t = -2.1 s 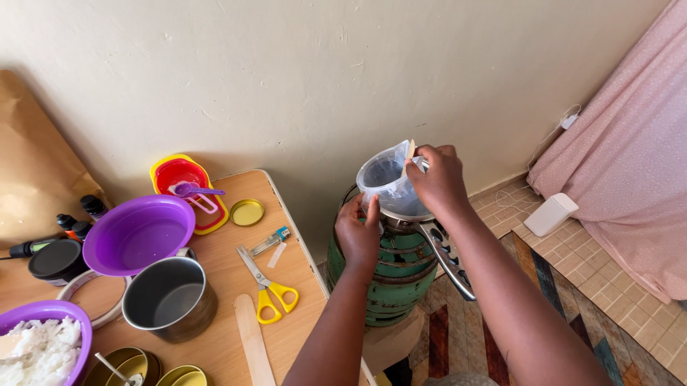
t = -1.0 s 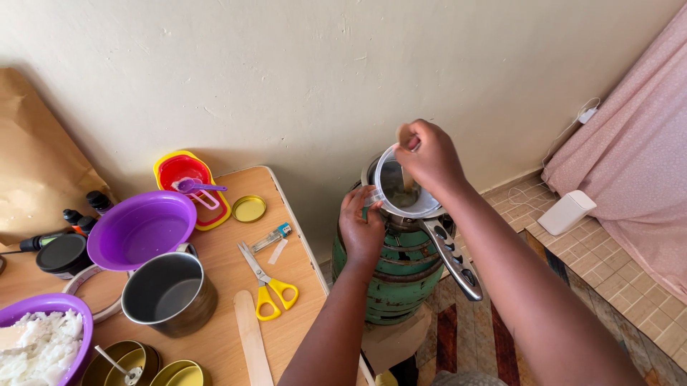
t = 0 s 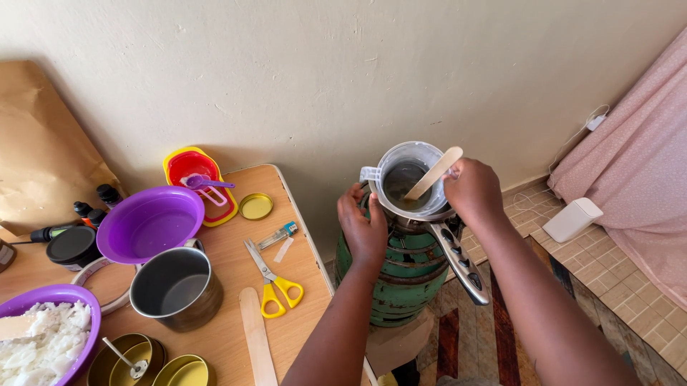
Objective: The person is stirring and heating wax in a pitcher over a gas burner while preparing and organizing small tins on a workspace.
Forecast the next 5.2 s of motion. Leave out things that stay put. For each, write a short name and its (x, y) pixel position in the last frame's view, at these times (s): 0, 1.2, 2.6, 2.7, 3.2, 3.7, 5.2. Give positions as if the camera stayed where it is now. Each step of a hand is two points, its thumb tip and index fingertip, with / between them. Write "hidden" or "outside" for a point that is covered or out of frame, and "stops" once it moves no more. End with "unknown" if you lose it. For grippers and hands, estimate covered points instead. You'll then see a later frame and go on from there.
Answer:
left hand: (368, 196)/(358, 186) (389, 200)/(369, 181) (400, 206)/(371, 180) (395, 204)/(371, 178) (391, 199)/(367, 186) (390, 200)/(367, 182) (389, 200)/(368, 187)
right hand: (448, 178)/(446, 178) (455, 168)/(450, 159) (430, 199)/(452, 195) (439, 191)/(454, 190) (449, 191)/(455, 185) (447, 188)/(456, 200) (433, 184)/(445, 166)

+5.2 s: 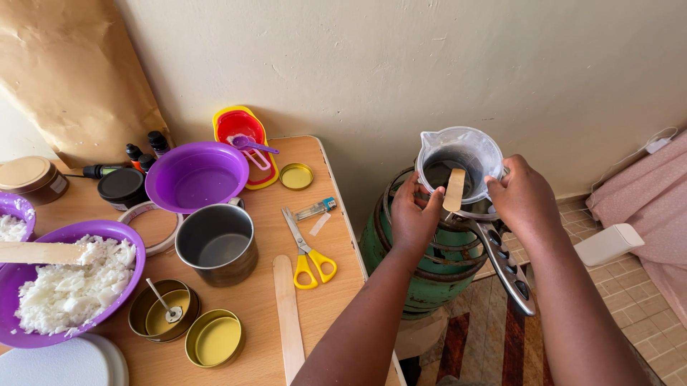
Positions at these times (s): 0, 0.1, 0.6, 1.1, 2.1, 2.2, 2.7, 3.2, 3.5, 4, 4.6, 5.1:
clear plastic measuring pitcher: (459, 166) (460, 166) (471, 162) (469, 174) stops
wooden stirring stick: (454, 190) (454, 190) (454, 190) (454, 190) (479, 192) (489, 182) (480, 200) (492, 199) (479, 202) stops
left hand: (439, 191)/(417, 175) (438, 191)/(416, 174) (448, 190)/(426, 167) (433, 182)/(422, 177) (441, 192)/(433, 196) (442, 192)/(434, 196) (441, 192)/(433, 196) (441, 192)/(433, 196) (441, 192)/(434, 197) (439, 188)/(431, 194) stops
right hand: (490, 181)/(505, 164) (488, 182)/(505, 166) (503, 185)/(518, 159) (511, 175)/(508, 146) (511, 192)/(506, 189) (515, 184)/(515, 175) (503, 192)/(498, 190) (515, 202)/(512, 192) (509, 203)/(512, 191) (482, 291)/(475, 292) (445, 274)/(428, 281) (439, 274)/(424, 283)

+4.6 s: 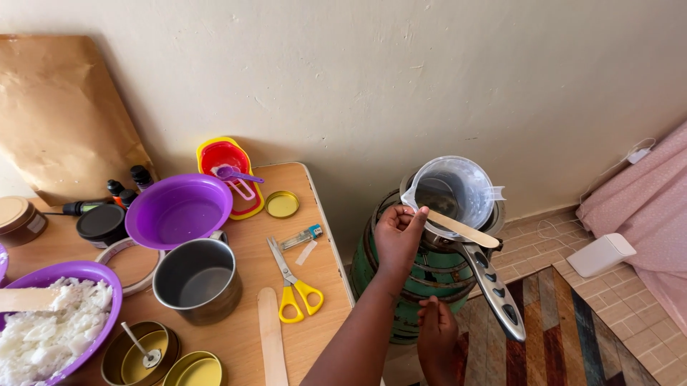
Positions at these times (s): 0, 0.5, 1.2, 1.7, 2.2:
right hand: (434, 298)/(418, 305) (429, 297)/(414, 308) (428, 296)/(413, 305) (426, 296)/(412, 304) (421, 303)/(409, 308)

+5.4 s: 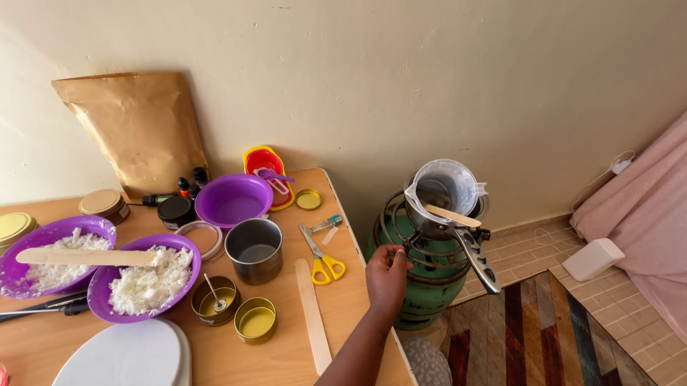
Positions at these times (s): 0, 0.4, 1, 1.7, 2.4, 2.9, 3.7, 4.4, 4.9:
wooden stirring stick: (452, 216) (452, 216) (452, 216) (452, 216) (452, 216) (448, 210) (467, 201) stops
left hand: (397, 252)/(405, 249) (402, 209)/(395, 216) (428, 216)/(416, 207) (428, 213)/(423, 217) (427, 214)/(424, 217) (431, 215)/(428, 217) (429, 211)/(427, 213) stops

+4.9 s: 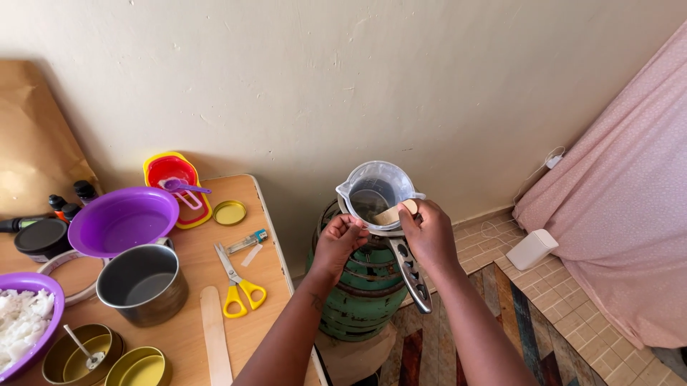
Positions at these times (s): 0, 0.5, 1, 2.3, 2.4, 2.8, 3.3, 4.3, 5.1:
right hand: (400, 207)/(401, 212) (398, 210)/(396, 206) (396, 220)/(398, 213) (410, 215)/(407, 208) (398, 201)/(394, 195) (361, 182)/(369, 175) (368, 178)/(366, 181) (398, 192)/(396, 201) (401, 194)/(398, 205)

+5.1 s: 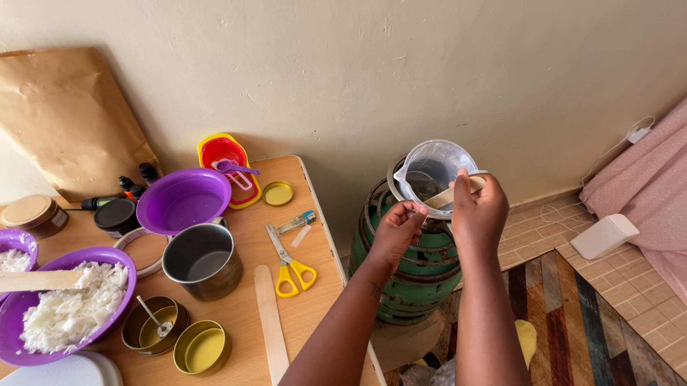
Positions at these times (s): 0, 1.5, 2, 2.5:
clear plastic measuring pitcher: (439, 177) (434, 172) (433, 172) (431, 166)
left hand: (424, 209)/(421, 212) (391, 199)/(410, 187) (370, 192)/(405, 180) (374, 191)/(401, 176)
right hand: (464, 171)/(460, 184) (465, 195)/(476, 176) (506, 168)/(527, 144) (458, 179)/(467, 172)

